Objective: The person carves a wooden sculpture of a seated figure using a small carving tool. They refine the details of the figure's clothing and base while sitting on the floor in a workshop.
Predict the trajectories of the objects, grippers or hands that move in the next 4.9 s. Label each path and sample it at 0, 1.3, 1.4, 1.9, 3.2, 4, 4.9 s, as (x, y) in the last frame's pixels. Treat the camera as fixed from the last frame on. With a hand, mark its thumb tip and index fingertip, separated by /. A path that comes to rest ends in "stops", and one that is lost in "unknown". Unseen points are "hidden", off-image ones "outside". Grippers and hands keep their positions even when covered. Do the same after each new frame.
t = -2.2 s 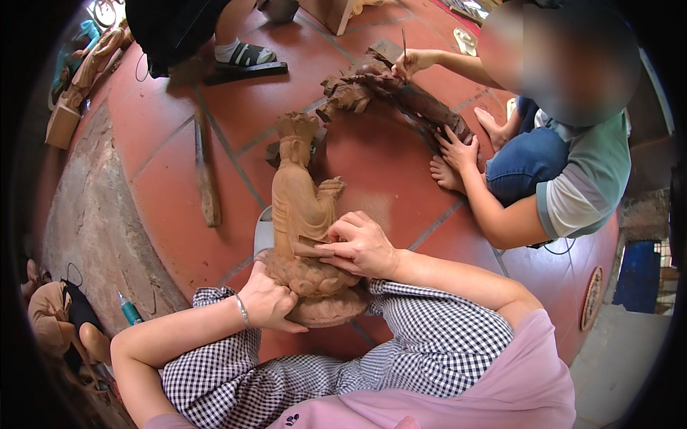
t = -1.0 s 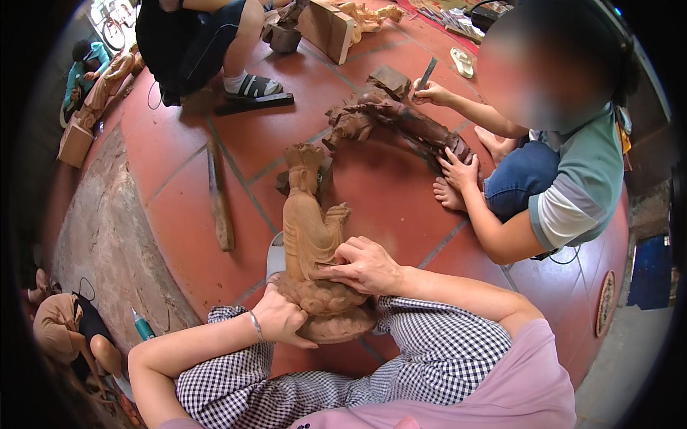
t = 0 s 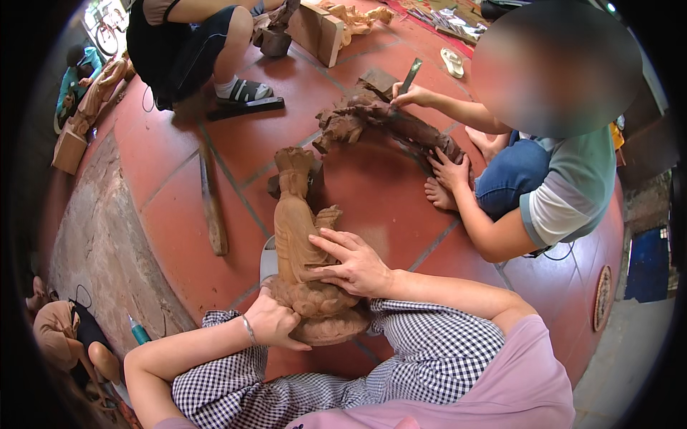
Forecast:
folded piece of brown sandpaper: (313, 275) (306, 269) (330, 271) (351, 250) (325, 272) (303, 267) (309, 268)
right hand: (321, 281)/(310, 274) (317, 276)/(303, 269) (337, 275)/(319, 270) (352, 270)/(336, 261) (327, 280)/(311, 272) (314, 277)/(301, 266) (316, 276)/(300, 266)

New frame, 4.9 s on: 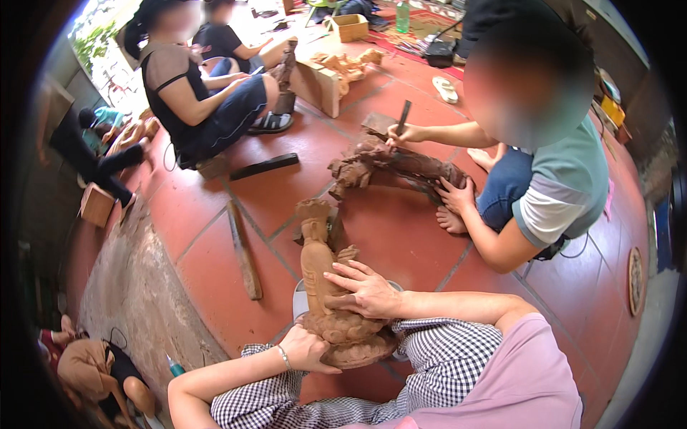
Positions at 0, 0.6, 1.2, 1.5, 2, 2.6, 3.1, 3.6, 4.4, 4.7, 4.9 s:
folded piece of brown sandpaper: (336, 302) (334, 305) (331, 297) (336, 295) (305, 272) (342, 297) (352, 289) (348, 273) (328, 287) (334, 290) (346, 285)
left hand: (335, 371)/(318, 349) (333, 374)/(319, 349) (331, 327)/(324, 327) (329, 286)/(337, 284) (310, 275)/(307, 269) (339, 293)/(333, 294) (347, 282)/(342, 286) (343, 273)/(339, 277) (333, 279)/(328, 280) (338, 283)/(332, 283) (342, 283)/(336, 283)
right hand: (342, 309)/(327, 301) (342, 312)/(327, 306) (346, 308)/(333, 295) (347, 299)/(333, 292) (367, 288)/(370, 272) (358, 308)/(361, 288) stops

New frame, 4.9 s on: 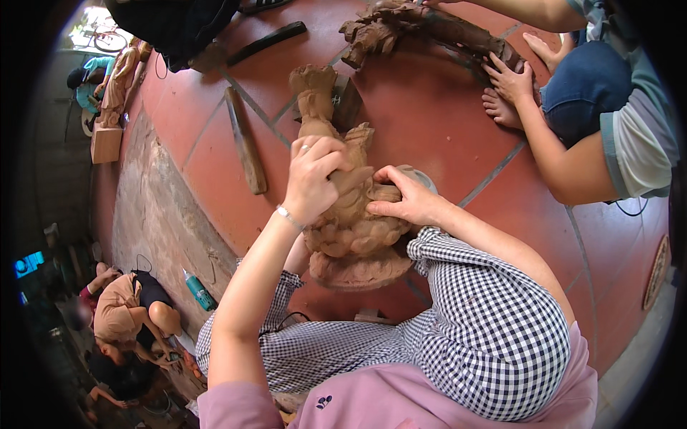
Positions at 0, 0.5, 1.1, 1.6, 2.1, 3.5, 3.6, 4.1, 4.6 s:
folded piece of brown sandpaper: (354, 178) (346, 145) (333, 148) (353, 152) (338, 132) (326, 126) (347, 158) (339, 157) (325, 148)
left hand: (350, 176)/(341, 177) (343, 145)/(337, 145) (332, 143)/(320, 153) (349, 138)/(339, 144) (338, 125)/(327, 135) (333, 123)/(318, 133) (346, 141)/(330, 153) (333, 141)/(321, 153) (318, 143)/(317, 149)

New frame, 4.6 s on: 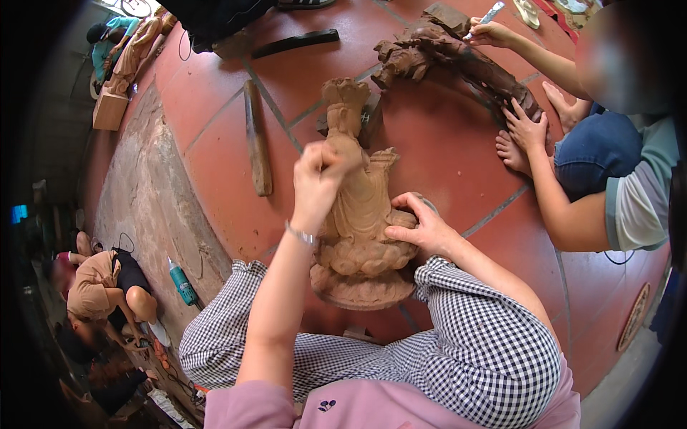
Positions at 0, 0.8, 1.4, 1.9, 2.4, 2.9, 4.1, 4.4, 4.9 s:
light brown wooden seated statue: (356, 199) (356, 199) (354, 201) (354, 197) (354, 196) (354, 196) (354, 196) (354, 196) (353, 185)
folded piece of brown sandpaper: (343, 164) (333, 173) (326, 170) (325, 165) (327, 153) (281, 220) (341, 215) (364, 175) (345, 182)
left hand: (337, 157)/(336, 164) (336, 164)/(333, 169) (331, 160)/(324, 171) (330, 159)/(326, 165) (328, 147)/(325, 154) (291, 221)/(272, 220) (326, 194)/(352, 203) (348, 237)/(373, 237) (369, 304)/(403, 283)
right hand: (383, 233)/(390, 206) (387, 232)/(393, 204) (385, 233)/(393, 205) (383, 234)/(389, 206) (438, 347)/(435, 340) outside (359, 232)/(346, 214) (371, 194)/(352, 176) (353, 201)/(340, 187)

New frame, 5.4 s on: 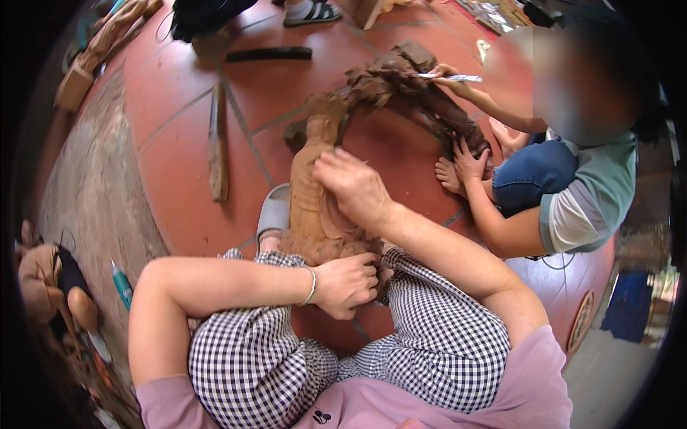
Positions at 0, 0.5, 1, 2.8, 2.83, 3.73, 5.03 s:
folded piece of brown sandpaper: (320, 166) (323, 177) (338, 190) (329, 183) (328, 185) (331, 178) (323, 145)
left hand: (349, 311)/(368, 291) (356, 311)/(367, 293) (358, 309)/(367, 293) (351, 312)/(364, 294) (351, 313)/(364, 294) (346, 313)/(363, 295) (325, 310)/(357, 292)
right hand: (334, 188)/(323, 177) (340, 192)/(323, 178) (347, 202)/(332, 188) (345, 190)/(328, 179) (346, 192)/(328, 181) (347, 191)/(332, 175) (327, 162)/(322, 145)

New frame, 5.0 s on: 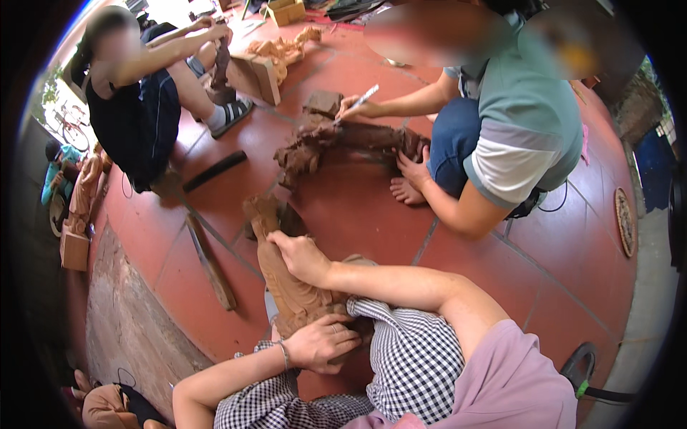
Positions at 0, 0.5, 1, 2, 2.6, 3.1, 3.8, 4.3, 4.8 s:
folded piece of brown sandpaper: (272, 238) (269, 245) (279, 259) (274, 255) (269, 243) (306, 254) (287, 272) (305, 277) (318, 281)
left hand: (338, 364)/(358, 340) (338, 365)/(358, 341) (340, 365)/(359, 341) (342, 363)/(361, 340) (342, 361)/(359, 340) (345, 362)/(360, 342) (346, 365)/(362, 344) (352, 362)/(361, 343) (353, 359)/(364, 340)
right hand: (282, 249)/(271, 238) (289, 264)/(271, 251) (298, 270)/(278, 259) (295, 266)/(278, 257) (291, 257)/(274, 248) (324, 271)/(305, 264) (303, 285)/(287, 275) (317, 287)/(303, 275) (325, 293)/(310, 284)

